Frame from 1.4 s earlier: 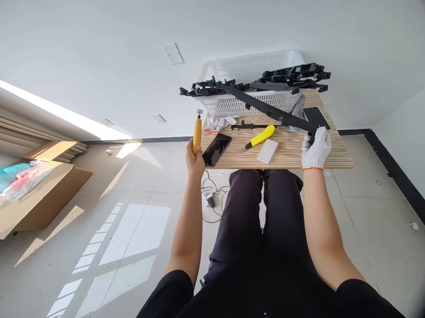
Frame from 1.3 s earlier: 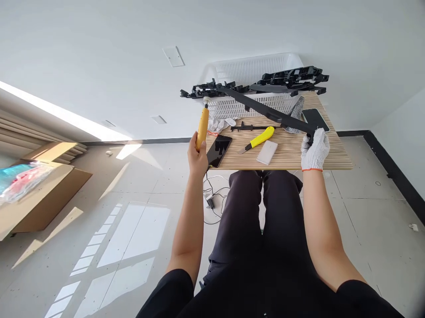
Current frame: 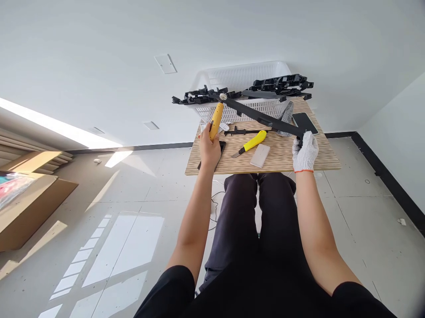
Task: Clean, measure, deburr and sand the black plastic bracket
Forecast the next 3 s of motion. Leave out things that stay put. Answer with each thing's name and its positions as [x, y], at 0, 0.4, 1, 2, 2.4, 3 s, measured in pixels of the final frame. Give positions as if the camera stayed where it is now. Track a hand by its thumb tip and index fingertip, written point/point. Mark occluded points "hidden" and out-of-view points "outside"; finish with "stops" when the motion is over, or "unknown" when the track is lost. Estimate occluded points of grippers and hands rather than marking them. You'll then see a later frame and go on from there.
yellow rotary tool: [216, 120] [221, 122] [229, 127] [247, 138] [247, 140] [250, 144]
left hand: [216, 135]/[211, 122] [220, 135]/[216, 123] [227, 141]/[224, 128] [242, 154]/[241, 139] [245, 155]/[242, 142] [246, 158]/[244, 145]

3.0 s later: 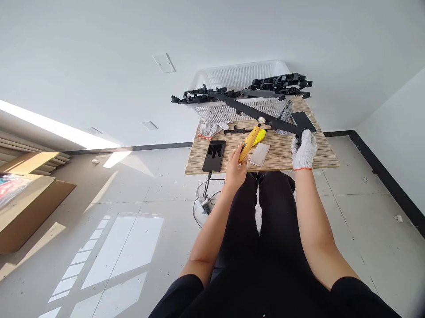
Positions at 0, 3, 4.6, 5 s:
long black plastic bracket: [256, 114] [257, 124] [257, 120] [256, 132]
yellow rotary tool: [250, 142] [198, 152] [201, 154] [201, 154]
left hand: [246, 156]/[244, 143] [202, 163]/[197, 156] [289, 246]/[287, 221] [308, 216]/[309, 207]
right hand: [307, 126]/[303, 134] [303, 136]/[301, 143] stops

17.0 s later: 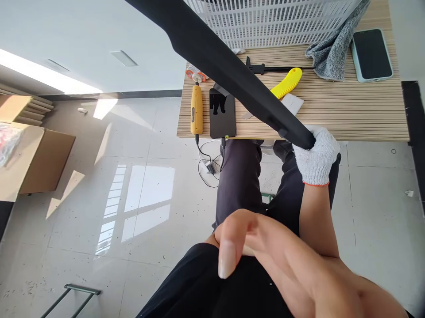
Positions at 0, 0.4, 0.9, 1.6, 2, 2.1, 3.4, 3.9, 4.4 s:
long black plastic bracket: [222, 67] [220, 69] [222, 70] [248, 64] hidden hidden [274, 69] [301, 81] [307, 77]

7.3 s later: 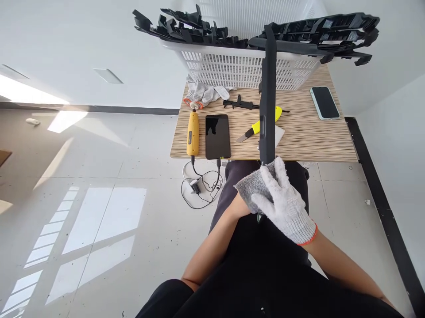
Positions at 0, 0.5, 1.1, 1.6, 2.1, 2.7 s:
long black plastic bracket: hidden [269, 105] [273, 100] [280, 99] [282, 104] [283, 111]
grey cloth: [252, 186] [254, 181] [257, 175] [264, 159] [275, 152] [277, 147]

